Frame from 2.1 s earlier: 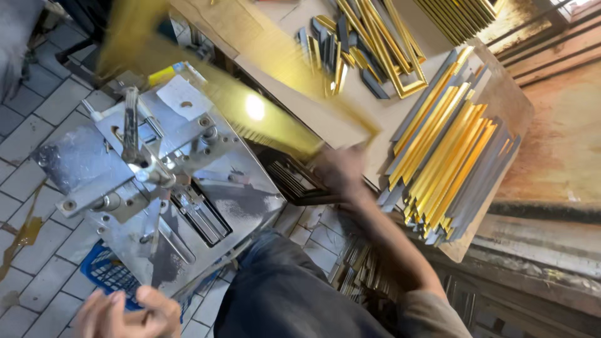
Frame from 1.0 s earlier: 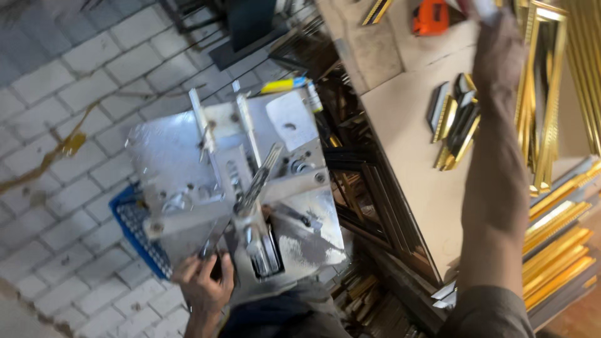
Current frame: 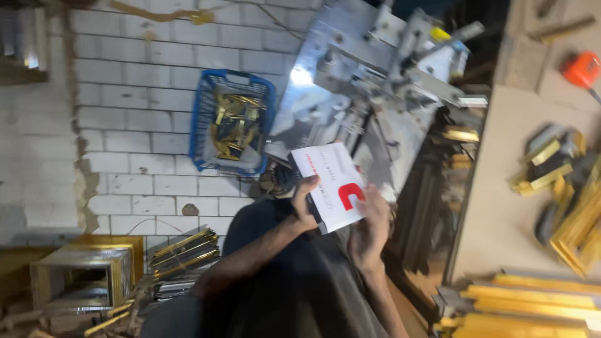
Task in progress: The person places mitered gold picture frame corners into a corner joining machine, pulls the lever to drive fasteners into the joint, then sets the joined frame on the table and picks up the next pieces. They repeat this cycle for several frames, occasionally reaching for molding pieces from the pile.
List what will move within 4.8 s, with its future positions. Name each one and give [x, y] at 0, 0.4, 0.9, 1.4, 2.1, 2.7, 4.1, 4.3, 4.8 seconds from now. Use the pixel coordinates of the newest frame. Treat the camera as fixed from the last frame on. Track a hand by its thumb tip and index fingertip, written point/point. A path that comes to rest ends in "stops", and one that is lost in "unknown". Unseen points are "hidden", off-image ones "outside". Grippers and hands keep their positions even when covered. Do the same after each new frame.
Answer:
white nail box with red logo: [331, 186] [322, 164] [318, 147] [308, 146] [278, 167] [286, 163] [294, 168] [293, 169] [287, 168]
left hand: [314, 182]/[339, 158] [303, 154]/[318, 138] [288, 141]/[304, 127] [261, 137]/[291, 117] [226, 161]/[277, 126] [242, 155]/[288, 123] [254, 152]/[299, 127] [251, 156]/[297, 131] [243, 153]/[290, 129]
right hand: [351, 215]/[367, 198] [342, 173]/[327, 162] [312, 158]/[303, 148] [342, 182]/[340, 171] [337, 237]/[344, 217] [305, 229]/[302, 210] [288, 226]/[289, 218] [287, 232]/[289, 219] [275, 233]/[269, 220]

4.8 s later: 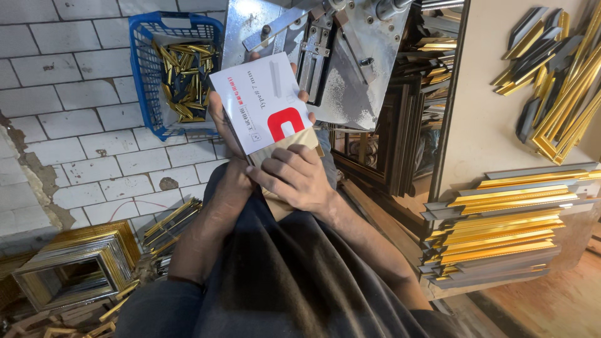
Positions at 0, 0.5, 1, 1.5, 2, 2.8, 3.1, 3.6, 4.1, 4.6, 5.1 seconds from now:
white nail box with red logo: [262, 105] [265, 106] [267, 104] [278, 106] [293, 111] [291, 112] [286, 111] [291, 113] [290, 112] [280, 111] [312, 119]
left hand: [206, 96]/[255, 57] [215, 95]/[262, 56] [221, 89]/[268, 56] [231, 95]/[280, 58] [252, 93]/[302, 64] [247, 93]/[296, 65] [246, 93]/[293, 65] [250, 92]/[298, 64] [243, 94]/[294, 64] [235, 91]/[285, 66] [284, 92]/[315, 79]
right hand: [264, 180]/[254, 168] [271, 180]/[265, 167] [283, 172]/[264, 166] [274, 165]/[270, 166] [279, 169]/[277, 167] [296, 178]/[290, 163] [285, 178]/[287, 159] [289, 172]/[286, 157] [289, 169]/[290, 158] [289, 175]/[296, 146] [322, 155]/[313, 140]

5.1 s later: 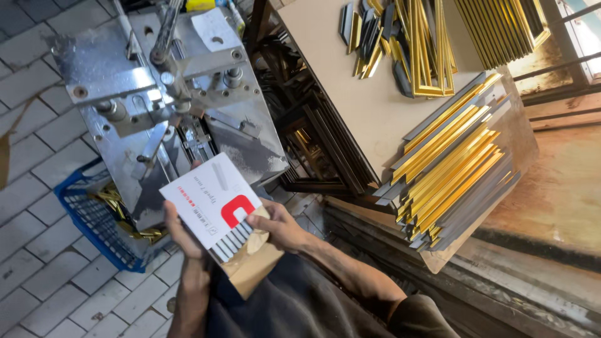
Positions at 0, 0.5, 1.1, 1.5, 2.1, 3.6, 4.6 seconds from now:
white nail box with red logo: [212, 202] [335, 38] outside stops
strip of metal V-nails: hidden [143, 182] [154, 166] [148, 162] [150, 159] [205, 141] hidden
left hand: [167, 201]/[200, 165] [160, 182]/[141, 172] [167, 171]/[150, 163] [166, 166]/[151, 157] [165, 163]/[152, 154] [223, 171]/[196, 139] [216, 167]/[205, 157]
right hand: [250, 217]/[239, 206] [340, 56]/[335, 71] outside [233, 101]/[235, 96] [180, 61]/[185, 50] [210, 138]/[211, 128] [210, 150]/[203, 134]

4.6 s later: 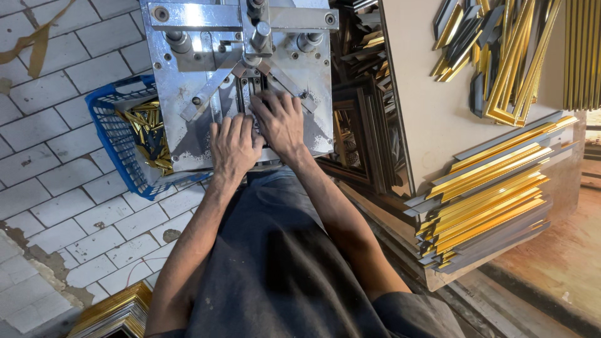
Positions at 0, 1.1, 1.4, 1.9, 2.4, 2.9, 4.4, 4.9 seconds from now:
short gold molding piece: hidden [485, 67] [427, 83] [328, 111] [225, 140] [226, 146] [232, 83] [229, 86]
long gold molding piece: hidden hidden hidden hidden [501, 223] [501, 219] [313, 125] [313, 126]
left hand: [256, 133]/[249, 119] [243, 131]/[235, 121] [252, 132]/[243, 111] [205, 134]/[189, 116] [216, 150]/[208, 140] [219, 152]/[214, 145] [230, 100]/[223, 87] [229, 106]/[211, 85]
right hand: [255, 113]/[254, 96] [483, 76]/[472, 78] [370, 108]/[369, 107] [484, 197]/[502, 216] [481, 218]/[483, 227] [480, 212]/[486, 222] [292, 117]/[294, 103] [279, 106]/[282, 95]

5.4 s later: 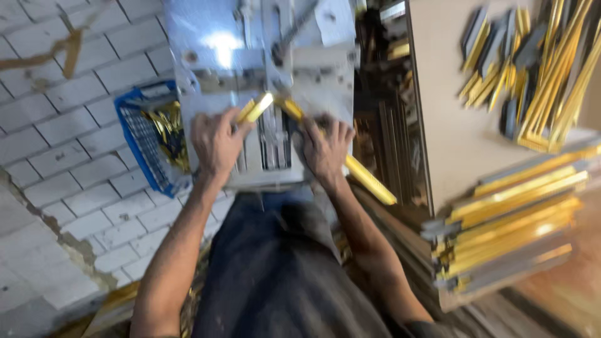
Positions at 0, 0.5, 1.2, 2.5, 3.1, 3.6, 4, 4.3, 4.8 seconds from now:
short gold molding piece: [254, 110] [254, 111] [251, 135] stops
long gold molding piece: [336, 150] [332, 149] [327, 163] stops
short gold molding piece: hidden hidden [526, 94] [211, 149] [242, 106] [253, 97] [251, 100] [254, 105] [253, 100]
long gold molding piece: hidden hidden hidden [573, 211] [351, 172] [342, 159] [333, 144] stops
left hand: [256, 125]/[237, 110] [245, 124]/[239, 120] [208, 125]/[188, 111] [234, 176]/[224, 167] [228, 127]/[227, 119] [252, 111]/[244, 100] [249, 116]/[240, 108] [249, 119]/[243, 115] [255, 124]/[258, 114]
right hand: [303, 127]/[304, 114] [297, 128]/[299, 116] [517, 99]/[505, 104] [518, 219]/[539, 213] [325, 160]/[320, 139] [325, 153]/[323, 138] [297, 120]/[299, 104] [298, 122]/[300, 109] [301, 121]/[305, 107]

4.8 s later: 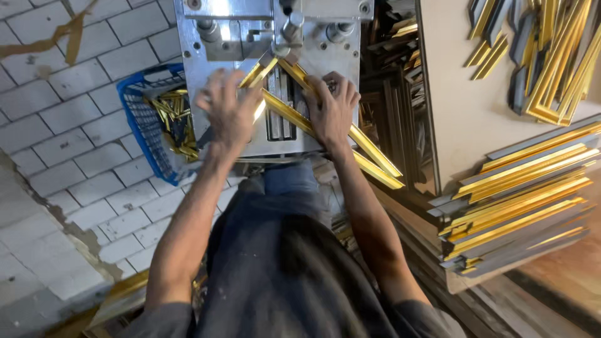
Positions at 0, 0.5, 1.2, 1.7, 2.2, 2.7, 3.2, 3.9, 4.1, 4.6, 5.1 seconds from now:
short gold molding piece: [255, 111] [187, 175] [159, 193] [134, 208] [156, 207] [159, 211] [158, 206] [124, 168] [81, 163] [297, 106] [295, 73]
long gold molding piece: [332, 140] [282, 186] [192, 146] [202, 134] [211, 130] [208, 135] [204, 133] [211, 111] [186, 118] [243, 179] [245, 157]
short gold molding piece: [259, 71] [264, 71] [328, 83] [307, 98] [295, 72] [297, 74] [297, 73] [315, 98] [310, 123] [143, 235] [161, 210]
long gold molding piece: [339, 117] [324, 109] [331, 167] [265, 197] [248, 159] [250, 158] [243, 159] [228, 155] [208, 166] [198, 158] [207, 131]
left hand: [261, 97]/[265, 86] [259, 173]/[263, 165] [166, 188]/[148, 170] [198, 154]/[197, 133] [225, 132]/[226, 111] [255, 98]/[251, 81] [258, 91]/[254, 76] [140, 188]/[144, 178] [87, 187]/[97, 169] [286, 84]/[277, 85] [251, 98]/[245, 83]
right hand: [307, 96]/[311, 80] [323, 122]/[322, 92] [347, 82]/[330, 105] [317, 140]/[306, 131] [302, 105]/[298, 92] [300, 109]/[319, 93] [305, 104]/[314, 80] [295, 113]/[305, 86] [302, 108]/[312, 79] [302, 116]/[309, 81] [299, 103]/[306, 76]

